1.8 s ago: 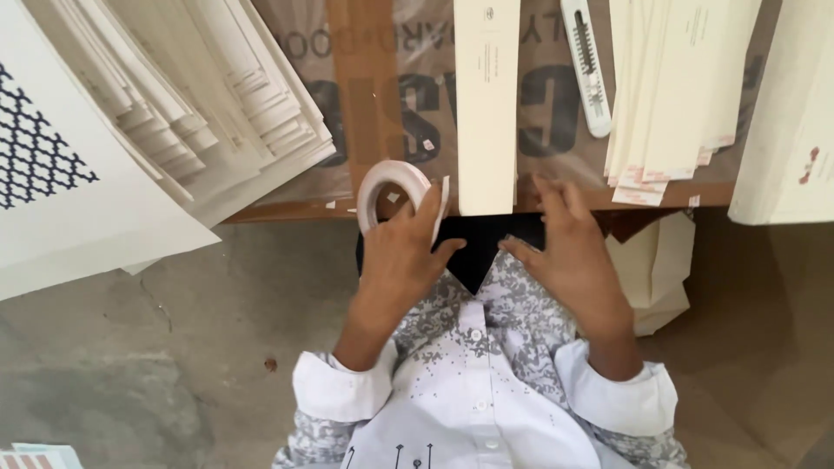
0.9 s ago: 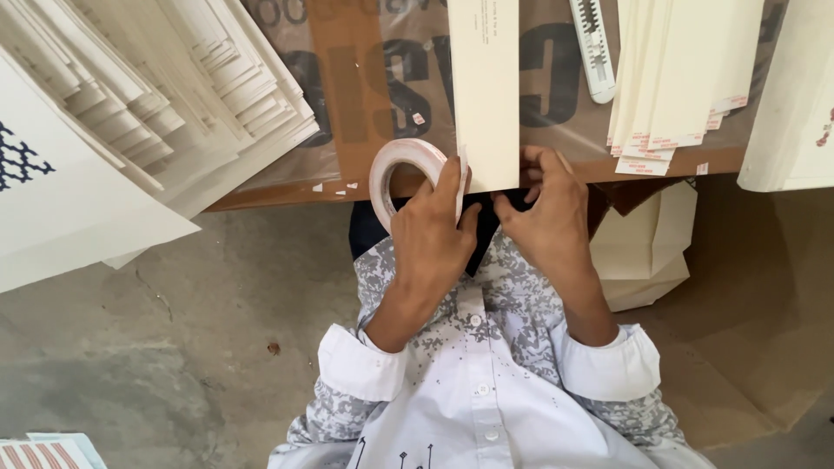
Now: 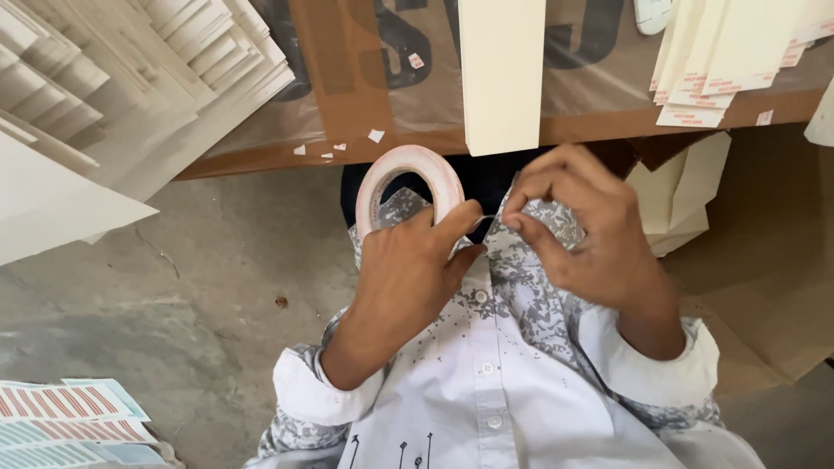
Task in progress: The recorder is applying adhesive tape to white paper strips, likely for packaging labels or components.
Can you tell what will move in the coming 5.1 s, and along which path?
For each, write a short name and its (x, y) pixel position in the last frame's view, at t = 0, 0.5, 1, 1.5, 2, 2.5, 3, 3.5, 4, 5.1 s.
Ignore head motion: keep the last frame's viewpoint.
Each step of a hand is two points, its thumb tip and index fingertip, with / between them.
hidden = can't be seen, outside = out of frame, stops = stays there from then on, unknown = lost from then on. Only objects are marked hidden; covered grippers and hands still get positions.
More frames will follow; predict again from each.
roll of white tape with red print: (409, 195) (409, 202) (413, 183) (354, 190) (355, 191) (354, 190) (358, 188) (366, 180) (371, 182) (403, 204)
cream paper strip: (504, 63) (504, 63) (504, 63) (504, 63) (504, 63) (504, 63) (504, 63) (504, 63) (504, 63) outside
left hand: (479, 251)/(471, 222) (480, 266)/(470, 215) (476, 202)/(450, 215) (469, 155)/(429, 198) (477, 161)/(429, 199) (473, 159)/(428, 198) (467, 155)/(428, 194) (461, 150)/(431, 189) (462, 142)/(437, 187) (461, 224)/(459, 215)
right hand: (508, 215)/(516, 206) (524, 234)/(528, 239) (536, 170)/(542, 176) (533, 139)/(541, 151) (533, 137)/(545, 142) (531, 134)/(544, 139) (525, 135)/(555, 146) (528, 153)/(510, 135) (529, 176)/(471, 139) (458, 103)/(552, 1)

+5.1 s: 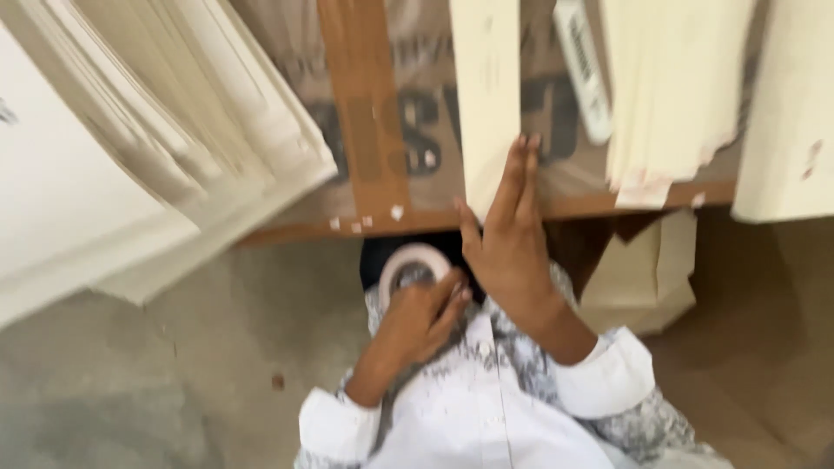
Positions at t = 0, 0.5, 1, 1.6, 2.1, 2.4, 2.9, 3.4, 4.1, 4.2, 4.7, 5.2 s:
roll of white tape with red print: (416, 278) (406, 289) (400, 249) (381, 268) (386, 258) (397, 261) (411, 265) (367, 267) (350, 265) (356, 259) (427, 253) (438, 237)
cream paper strip: (489, 91) (513, 62) (584, 338) (497, 326) (533, 282) (560, 293) (580, 301) (684, 235) (667, 73) (679, 97) (705, 43) (705, 43)
left hand: (464, 293)/(462, 286) (454, 303)/(446, 292) (472, 295)/(483, 294) (461, 294)/(417, 282) (463, 288)/(411, 274) (475, 297)/(436, 286) (489, 298)/(448, 286) (478, 297)/(439, 276) (431, 268)/(387, 267) (434, 263)/(391, 261) (482, 277)/(454, 261) (504, 274)/(490, 244)
right hand: (460, 200)/(522, 138) (495, 227)/(538, 159) (559, 293)/(528, 273) (553, 218)/(549, 216) (567, 211)/(596, 151) (582, 222)/(574, 165) (572, 235)/(547, 221) (782, 182)/(767, 172) (665, 230)/(651, 212) (664, 245)/(651, 229) (655, 173)/(652, 148) (485, 258)/(491, 235)

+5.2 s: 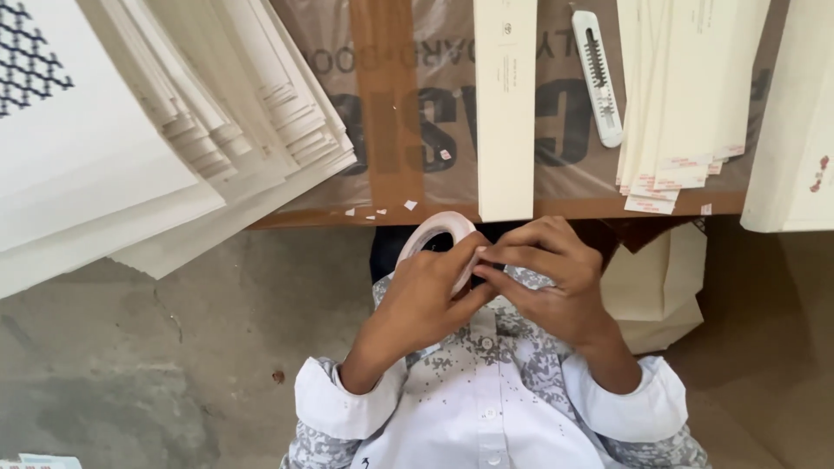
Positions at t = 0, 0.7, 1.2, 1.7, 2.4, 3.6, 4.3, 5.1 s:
roll of white tape with red print: (437, 248) (448, 268) (423, 238) hidden hidden hidden (420, 250) (416, 247)
cream paper strip: (506, 85) (506, 85) (506, 85) (506, 85) (506, 85) (506, 85) (506, 85) (508, 119)
left hand: (497, 287)/(486, 256) (492, 299)/(476, 237) (470, 240)/(465, 244) (465, 219)/(452, 242) (468, 220)/(452, 240) (463, 216)/(450, 236) (437, 266)/(444, 263) (442, 255)/(448, 254)
right hand: (481, 270)/(486, 249) (499, 274)/(510, 268) (528, 233)/(531, 227) (523, 211)/(530, 208) (521, 211)/(529, 209) (507, 245)/(483, 223) (541, 231)/(557, 200) (490, 208)/(543, 149)

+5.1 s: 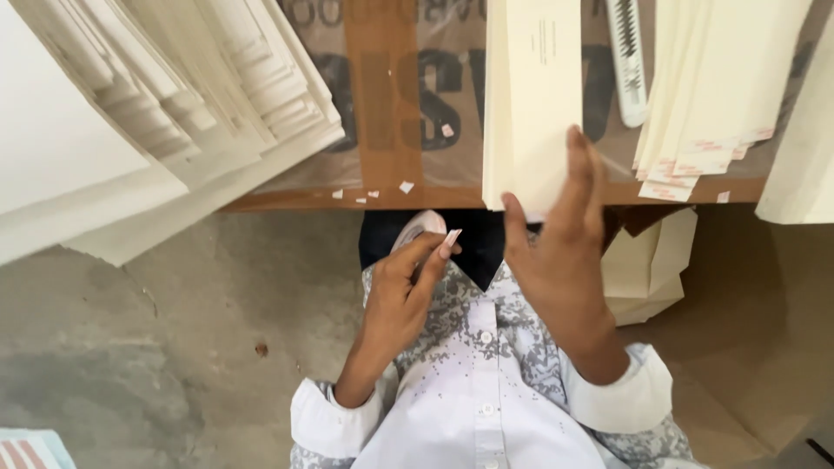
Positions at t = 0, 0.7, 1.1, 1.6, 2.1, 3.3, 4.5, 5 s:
roll of white tape with red print: (418, 237) (449, 231) (445, 236) hidden hidden hidden (435, 244) (466, 194)
cream paper strip: (546, 91) (765, 80) stops
cream paper strip: hidden (512, 181) (512, 181) (512, 181) (512, 181) (512, 181) (519, 161) (524, 155)
left hand: (449, 247)/(454, 245) (489, 256)/(489, 243) (495, 262)/(492, 244) (480, 213)/(467, 237) (486, 211)/(465, 238) (480, 207)/(462, 231) (490, 271)/(471, 229) (512, 236)/(527, 198)
right hand: (505, 195)/(573, 128) (533, 228)/(541, 203) (516, 252)/(533, 248) (537, 199)/(545, 196) (537, 196)/(549, 195) (533, 234)/(515, 205) (526, 213)/(557, 174) (552, 222)/(551, 195)

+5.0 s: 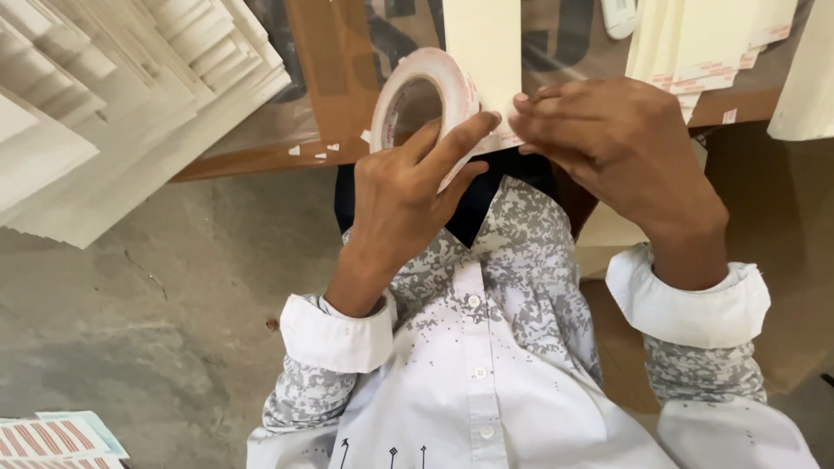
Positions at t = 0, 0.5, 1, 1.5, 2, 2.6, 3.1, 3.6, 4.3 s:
roll of white tape with red print: (424, 117) (151, 383) (234, 66) outside outside outside outside outside outside
white utility knife: (619, 16) (619, 16) outside outside (432, 30) (423, 20) (425, 18) (416, 13) (417, 52)
cream paper strip: (485, 63) (386, 406) (346, 171) (377, 147) (364, 145) (361, 137) stops
left hand: (482, 163)/(491, 109) (351, 338)/(256, 368) (293, 27)/(231, 3) outside outside outside outside outside outside
right hand: (525, 141)/(521, 108) (601, 460)/(609, 387) (590, 15)/outside (585, 87)/(602, 45) (409, 83)/(425, 47) (393, 74)/(409, 42) (393, 71)/(410, 48) (383, 77)/(405, 48) (389, 112)/(407, 90)

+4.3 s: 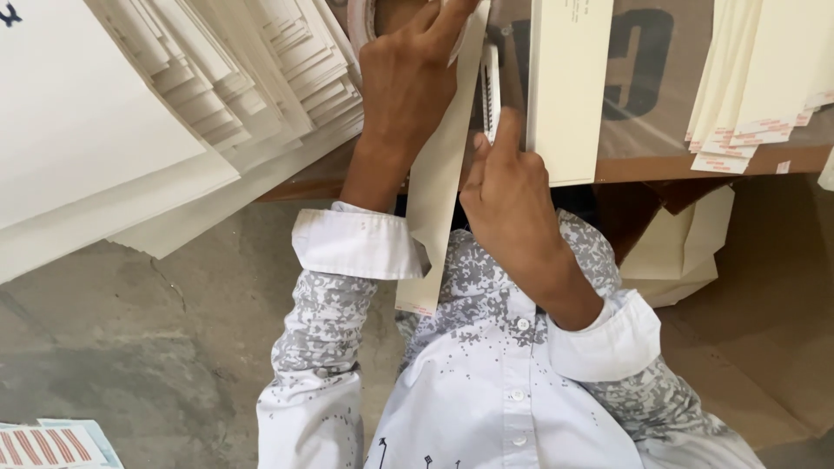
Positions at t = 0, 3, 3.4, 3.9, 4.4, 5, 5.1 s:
roll of white tape with red print: (401, 20) (458, 46) (399, 120) (381, 260) (403, 305) (587, 195) (600, 188)
white utility knife: (490, 94) (492, 145) (535, 138) (686, 109) (699, 72) stops
cream paper strip: (440, 159) (437, 161) (440, 159) (457, 161) (499, 161) (712, 236) (677, 233)
left hand: (445, 33)/outside (472, 40)/(469, 18) (460, 133)/(457, 102) (449, 249)/(407, 228) (464, 312)/(432, 301) (626, 236)/(676, 269) (632, 226)/(688, 267)
right hand: (477, 141)/(496, 124) (481, 192)/(504, 199) (529, 177)/(532, 159) (689, 139)/(654, 140) (734, 134)/(752, 99) outside outside/(786, 278)

